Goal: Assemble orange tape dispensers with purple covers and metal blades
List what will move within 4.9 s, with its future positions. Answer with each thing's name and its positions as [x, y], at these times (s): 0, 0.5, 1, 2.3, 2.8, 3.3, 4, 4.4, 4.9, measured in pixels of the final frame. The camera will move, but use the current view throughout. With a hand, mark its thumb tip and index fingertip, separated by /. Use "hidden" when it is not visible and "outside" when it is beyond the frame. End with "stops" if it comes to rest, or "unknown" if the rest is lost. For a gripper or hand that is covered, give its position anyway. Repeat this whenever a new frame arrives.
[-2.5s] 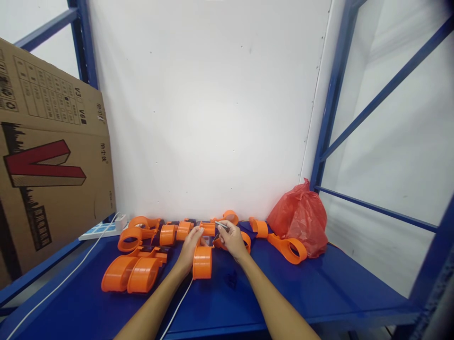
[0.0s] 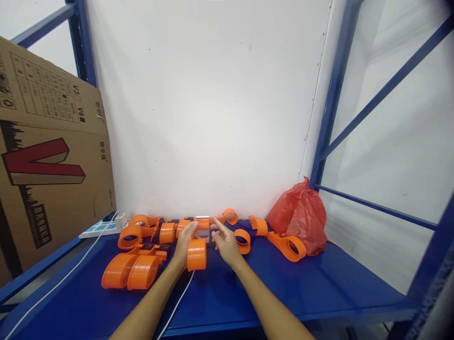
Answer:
orange tape dispenser: [198, 248] hidden hidden [205, 257] stops
right hand: [212, 232]/[209, 219] [192, 260]/[195, 254] [208, 235]/[209, 237] [226, 266]/[225, 256] [231, 289]/[228, 273] [222, 257]/[226, 253] [214, 229]/[211, 226] [214, 230]/[212, 226] [213, 234]/[207, 227]

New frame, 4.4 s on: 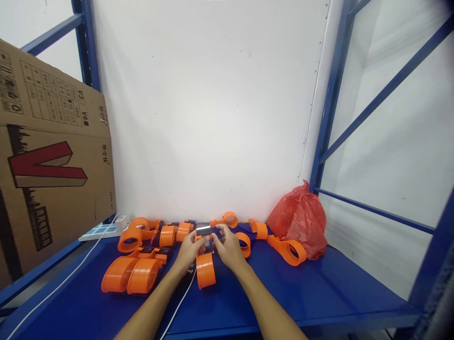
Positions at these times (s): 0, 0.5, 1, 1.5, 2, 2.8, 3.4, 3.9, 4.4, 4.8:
orange tape dispenser: [205, 263] [206, 263] [206, 262] [206, 269] [205, 267] [206, 267] [208, 257] [212, 254] [217, 248] [217, 248]
purple plastic cover: hidden hidden hidden hidden hidden hidden hidden [235, 216] [214, 224] [214, 227]
small purple side piece: [216, 231] [213, 231] [211, 230] [212, 235] [210, 234] [209, 233] [202, 229] [198, 227] hidden hidden
left hand: [210, 235]/[208, 237] [211, 234]/[207, 237] [209, 234]/[206, 234] [214, 240]/[211, 226] [213, 235]/[215, 234] [212, 235]/[213, 239] [201, 225]/[206, 232] [202, 227]/[205, 229] [202, 227]/[202, 225] [203, 227]/[201, 226]

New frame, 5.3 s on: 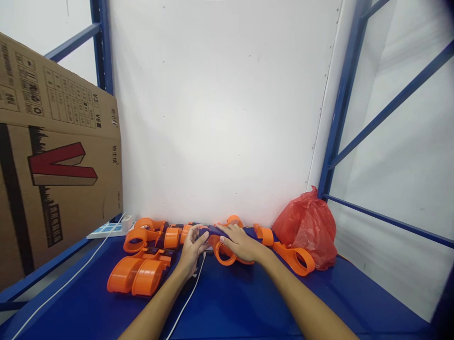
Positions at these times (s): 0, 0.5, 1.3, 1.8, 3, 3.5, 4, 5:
orange tape dispenser: [222, 247] [223, 247] [213, 234] [221, 249] [274, 249] [276, 263] stops
orange tape dispenser: [297, 259] [297, 259] [297, 259] [297, 259] [297, 259] [297, 259] [298, 261] [191, 236]
left hand: [208, 232]/[203, 227] [206, 232]/[203, 225] [208, 234]/[199, 229] [198, 227]/[203, 223] [200, 227]/[202, 231] [204, 229]/[205, 234] [204, 229]/[205, 234] [186, 223]/[191, 225]
right hand: [220, 238]/[216, 224] [220, 238]/[215, 226] [221, 245]/[216, 228] [221, 231]/[215, 229] [276, 235]/[279, 240] [279, 233]/[283, 235] [292, 248]/[294, 247] [210, 234]/[206, 232]

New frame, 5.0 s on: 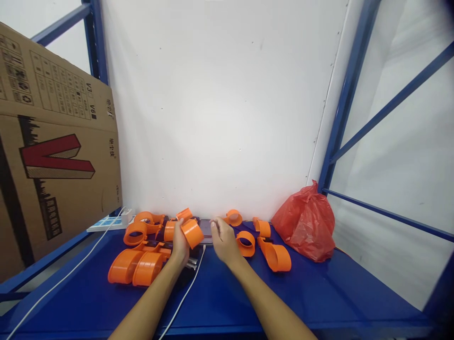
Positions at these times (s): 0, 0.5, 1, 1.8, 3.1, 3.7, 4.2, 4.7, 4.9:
orange tape dispenser: [190, 230] [195, 237] [201, 245] [208, 253] [194, 243] [208, 258] [207, 257] stops
orange tape dispenser with dark tip: [243, 244] [243, 244] [243, 244] [243, 244] [243, 244] [243, 244] [243, 244] [253, 247] [252, 246]
metal blade: hidden hidden [222, 220] [219, 221] [192, 210] [210, 222] [205, 223] stops
small dark plate: hidden hidden hidden hidden [210, 234] [213, 228] [205, 227] stops
right hand: [210, 228]/[206, 226] [194, 256]/[193, 255] [227, 217]/[225, 224] [223, 220]/[220, 223] [212, 239]/[211, 235] [217, 231]/[213, 223] [220, 226]/[219, 215] [224, 228]/[221, 220] [220, 236]/[216, 232]

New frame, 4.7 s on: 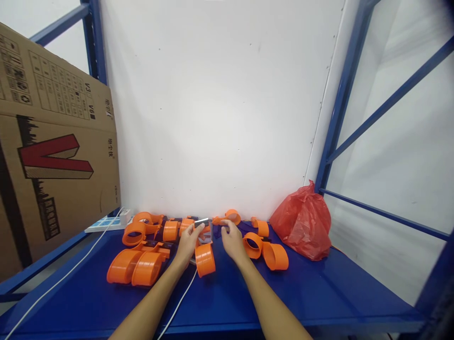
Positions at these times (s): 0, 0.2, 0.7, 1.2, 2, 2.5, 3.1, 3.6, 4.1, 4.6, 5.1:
orange tape dispenser: [204, 253] [205, 254] [206, 254] [207, 255] [208, 256] [207, 254] [207, 255] [208, 254] [207, 255] [212, 260] [206, 254]
left hand: [204, 223]/[204, 228] [205, 223]/[205, 229] [207, 225]/[206, 229] [211, 228]/[206, 229] [212, 229]/[208, 229] [210, 227]/[208, 224] [209, 227]/[208, 225] [208, 227]/[207, 226] [210, 228]/[209, 228] [217, 235]/[216, 223] [209, 225]/[212, 226]
right hand: [223, 227]/[220, 219] [219, 236]/[215, 231] [215, 241]/[217, 238] [221, 238]/[218, 238] [218, 224]/[215, 217] [213, 224]/[212, 220] [214, 229]/[207, 217] [212, 231]/[209, 216] [212, 230]/[208, 217] [215, 224]/[211, 222] [220, 212]/[220, 215]

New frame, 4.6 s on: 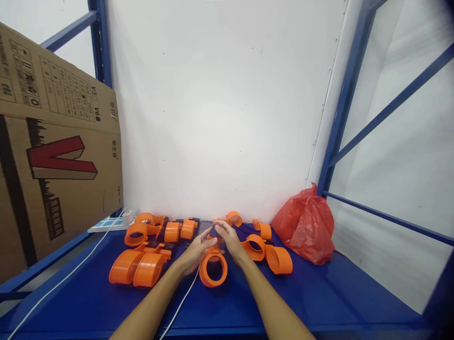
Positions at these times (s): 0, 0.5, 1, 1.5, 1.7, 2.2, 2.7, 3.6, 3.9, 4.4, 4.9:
orange tape dispenser: [213, 263] [207, 256] [207, 256] [208, 258] [209, 256] [212, 248] [214, 243] [215, 243] [216, 244] [207, 231] [207, 231]
purple plastic cover: hidden hidden hidden hidden [237, 220] [209, 222] [216, 224] [217, 223] [217, 225] [215, 233] [214, 233]
small purple side piece: [214, 231] [207, 226] [207, 226] [207, 227] [207, 226] [200, 223] hidden hidden hidden hidden hidden
left hand: [218, 237]/[217, 225] [210, 227]/[213, 228] [208, 227]/[210, 226] [209, 228]/[210, 225] [209, 228]/[210, 225] [204, 224]/[204, 221] [203, 223]/[198, 220] [204, 223]/[200, 219] [205, 224]/[201, 219] [207, 227]/[201, 218] unknown
right hand: [216, 225]/[212, 223] [221, 214]/[221, 217] [236, 229]/[235, 227] unknown

